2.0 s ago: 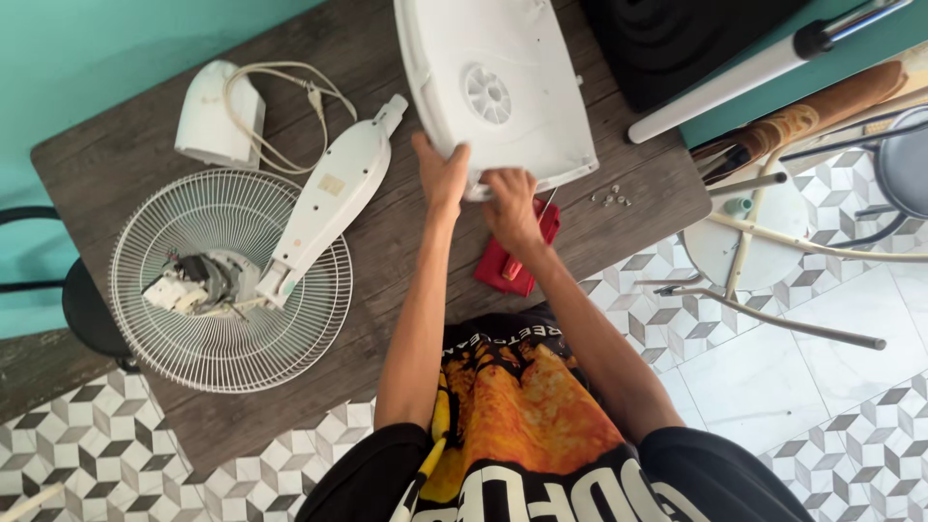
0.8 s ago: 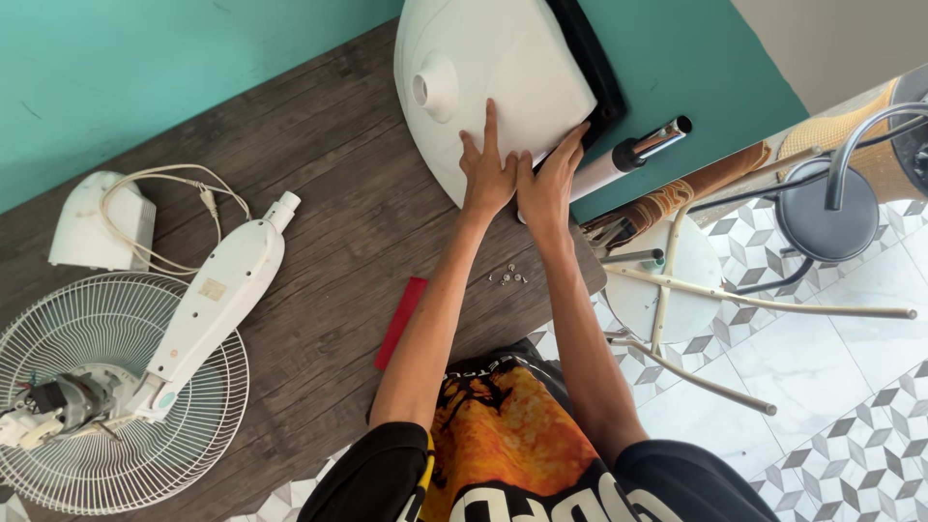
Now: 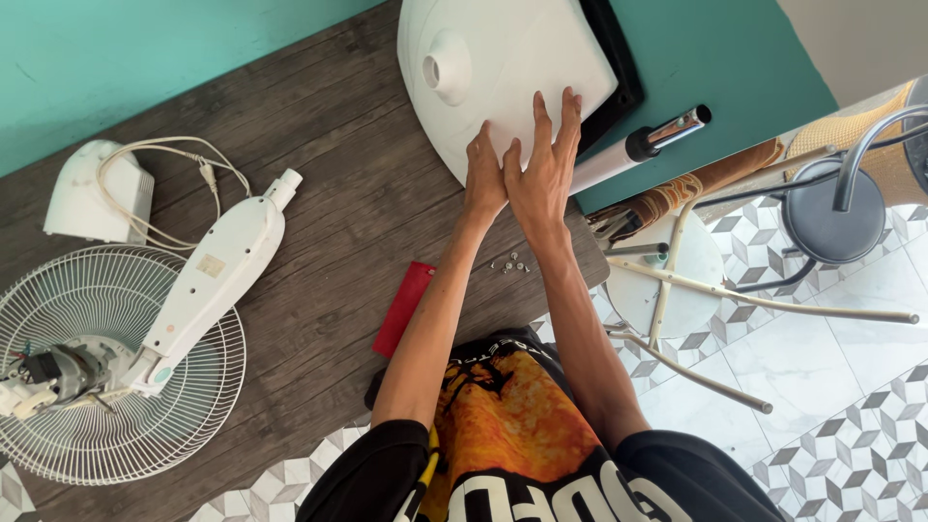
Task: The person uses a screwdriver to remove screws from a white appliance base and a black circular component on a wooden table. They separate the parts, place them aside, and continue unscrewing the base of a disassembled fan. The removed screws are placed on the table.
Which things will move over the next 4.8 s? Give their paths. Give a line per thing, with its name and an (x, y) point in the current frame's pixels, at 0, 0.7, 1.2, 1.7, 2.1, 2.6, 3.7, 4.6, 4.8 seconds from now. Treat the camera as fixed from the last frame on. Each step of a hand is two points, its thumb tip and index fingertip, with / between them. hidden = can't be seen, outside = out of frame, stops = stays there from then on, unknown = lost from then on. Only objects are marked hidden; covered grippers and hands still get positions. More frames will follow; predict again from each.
white plastic fan base: (505, 75) (404, 322) stops
red screwdriver with yellow cap: (404, 355) (404, 355) (453, 313) (443, 304) (442, 302) (460, 327) (434, 452) (416, 430) (412, 430)
white fan head with wire grille and neck: (142, 357) (142, 357) (142, 357) (168, 364) (181, 363) (179, 408) stops
left hand: (517, 153)/(482, 122) (460, 228)/(447, 207) (363, 345)/(360, 333) (288, 292)/(235, 261) (299, 318)/(246, 280) (316, 394)/(301, 345) (390, 378)/(390, 317) (386, 371)/(386, 316) (388, 369)/(387, 315)
right hand: (518, 145)/(539, 96) (466, 236)/(471, 217) (446, 310)/(470, 301) (451, 300)/(468, 295) (439, 319)/(465, 308) (472, 325)/(480, 323) (479, 452)/(463, 418) (457, 415)/(441, 394) (448, 418)/(437, 398)

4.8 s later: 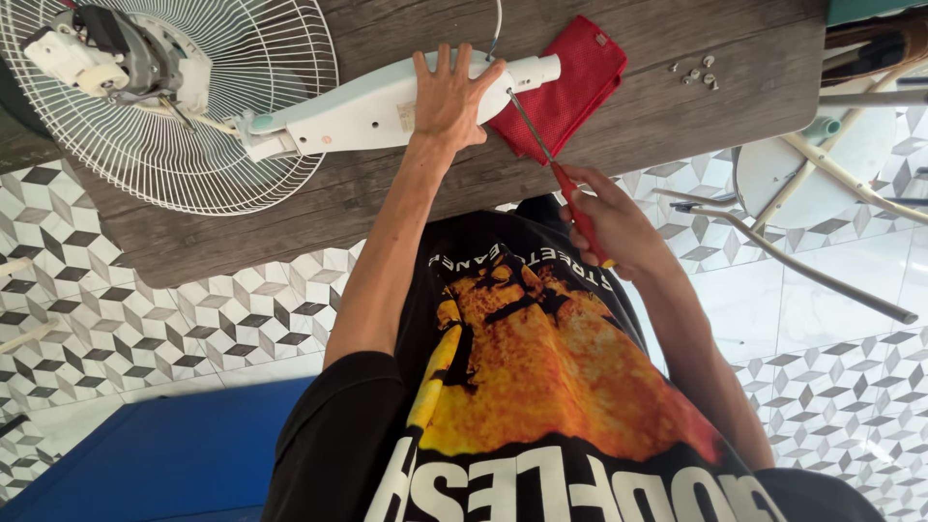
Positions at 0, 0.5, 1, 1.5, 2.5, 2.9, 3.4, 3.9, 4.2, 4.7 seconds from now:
red screwdriver with yellow cap: (563, 181) (569, 164) (584, 107) (582, 65) (595, 63) (595, 67) (597, 87) (606, 108) (606, 115) (611, 46)
white fan head with wire grille and neck: (239, 101) (245, 99) (244, 98) (239, 91) (244, 93) (239, 93) (242, 95) (246, 91) (251, 96) (265, 74)
left hand: (479, 138)/(501, 62) (472, 132)/(495, 55) (477, 134)/(491, 49) (478, 137)/(492, 49) (481, 133)/(491, 50) (480, 134)/(491, 50) (480, 132)/(492, 52) (481, 132)/(491, 53) (483, 131)/(487, 45) (582, 72)/(608, 12)
right hand: (578, 194)/(561, 171) (576, 202)/(590, 158) (567, 102)/(628, 91) (594, 79)/(626, 53) (592, 70)/(635, 22) (594, 81)/(642, 26) (598, 93)/(627, 48) (617, 138)/(658, 95) (608, 128)/(647, 104) (632, 70)/(665, 2)

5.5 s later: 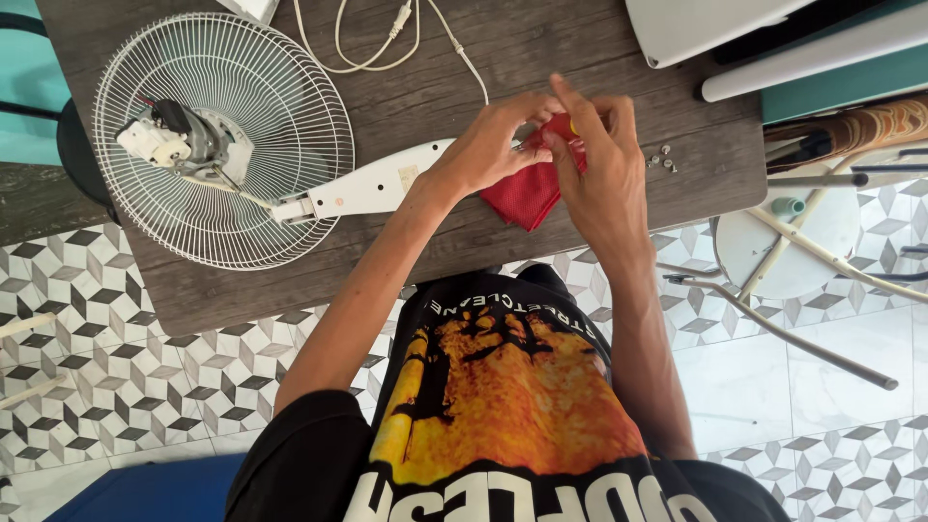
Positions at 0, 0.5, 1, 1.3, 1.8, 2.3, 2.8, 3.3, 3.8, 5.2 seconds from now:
red screwdriver with yellow cap: (554, 130) (553, 127) (562, 143) (561, 182) (565, 208) (571, 208) (522, 210) (484, 210) (464, 181) (460, 124)
white fan head with wire grille and neck: (273, 168) (273, 168) (282, 180) (281, 186) (281, 183) (274, 184) (275, 188) (266, 180) (258, 166) (198, 173)
left hand: (557, 153)/(560, 112) (549, 156)/(551, 122) (479, 212)/(477, 137) (474, 222)/(469, 160) (475, 224)/(454, 148) (451, 227)/(424, 164) (457, 228)/(429, 166) (453, 223)/(426, 160) (449, 218)/(424, 155) (458, 144)/(469, 116)
right hand: (551, 138)/(561, 73) (546, 139)/(574, 64) (561, 150)/(588, 111) (551, 184)/(583, 162) (557, 213)/(590, 197) (575, 220)/(594, 200) (531, 219)/(550, 204) (481, 218)/(514, 212) (464, 175)/(495, 167) (435, 136)/(460, 91)

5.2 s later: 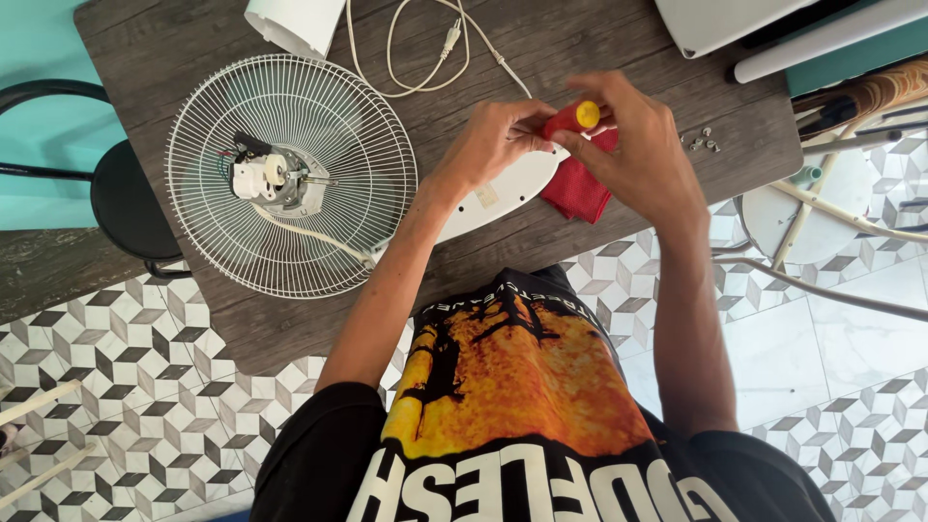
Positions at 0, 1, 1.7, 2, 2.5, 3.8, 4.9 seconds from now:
red screwdriver with yellow cap: (563, 123) (538, 123) (573, 157) (570, 164) (576, 182) (567, 174) (572, 168)
left hand: (550, 145)/(559, 117) (498, 230)/(472, 171) (503, 239)/(481, 182) (511, 236)/(495, 170) (513, 238)/(511, 169) (508, 235)/(506, 168) (512, 223)/(498, 157)
right hand: (553, 135)/(577, 89) (542, 124)/(562, 96) (576, 158)/(606, 136) (571, 152)/(607, 135) (580, 183)/(612, 171) (573, 180)/(602, 169) (580, 178)/(628, 129)

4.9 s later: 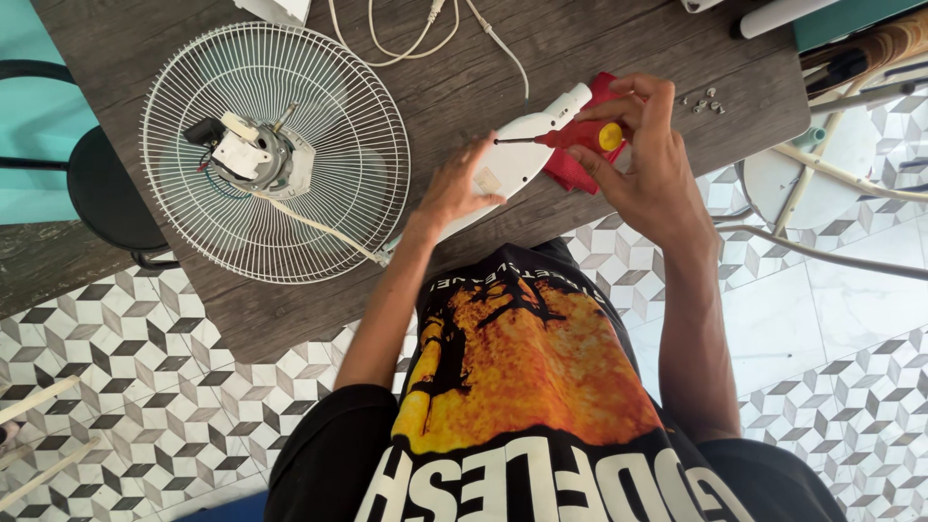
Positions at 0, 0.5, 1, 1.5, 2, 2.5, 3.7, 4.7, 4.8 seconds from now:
red screwdriver with yellow cap: (566, 138) (568, 115) (543, 97) (538, 88) (541, 83) (536, 81) (556, 130) (561, 238) (556, 247)
left hand: (506, 200)/(489, 132) (546, 134)/(575, 82) (538, 119)/(544, 94) (537, 111)/(543, 76) (535, 111)/(541, 79) (536, 115)/(537, 80) (499, 215)/(477, 148) (480, 205)/(466, 146) (482, 196)/(461, 142)
right hand: (574, 148)/(624, 92) (567, 128)/(598, 70) (535, 109)/(576, 76) (534, 110)/(539, 52) (529, 96)/outside (520, 96)/(560, 10) (554, 133)/(578, 97) (604, 268)/(600, 282) (594, 273)/(587, 293)

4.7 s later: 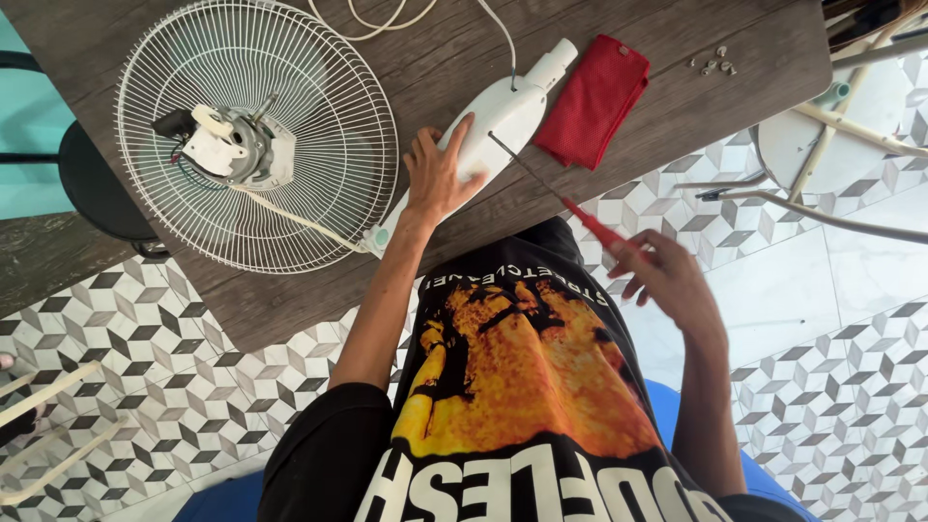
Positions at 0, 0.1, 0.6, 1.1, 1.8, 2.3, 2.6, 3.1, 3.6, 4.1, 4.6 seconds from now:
red screwdriver with yellow cap: (577, 212) (572, 220) (580, 205) (572, 118) (535, 103) (518, 96) (526, 76) (527, 74) (526, 61) (521, 60) (538, 63)
left hand: (488, 179)/(471, 117) (491, 169)/(466, 113) (482, 171)/(452, 112) (494, 172)/(472, 117) (510, 184)/(483, 116) (511, 182)/(484, 114) (511, 181)/(484, 112) (510, 178)/(484, 109) stops
right hand: (624, 242)/(619, 256) (613, 246)/(605, 267) (610, 243)/(627, 232) (565, 129)/(601, 92) (520, 109)/(551, 85) (513, 113)/(531, 56) (500, 87)/(530, 39) (508, 68)/(530, 11) (510, 63)/(535, 7) (518, 60)/outside (516, 51)/(562, 26)

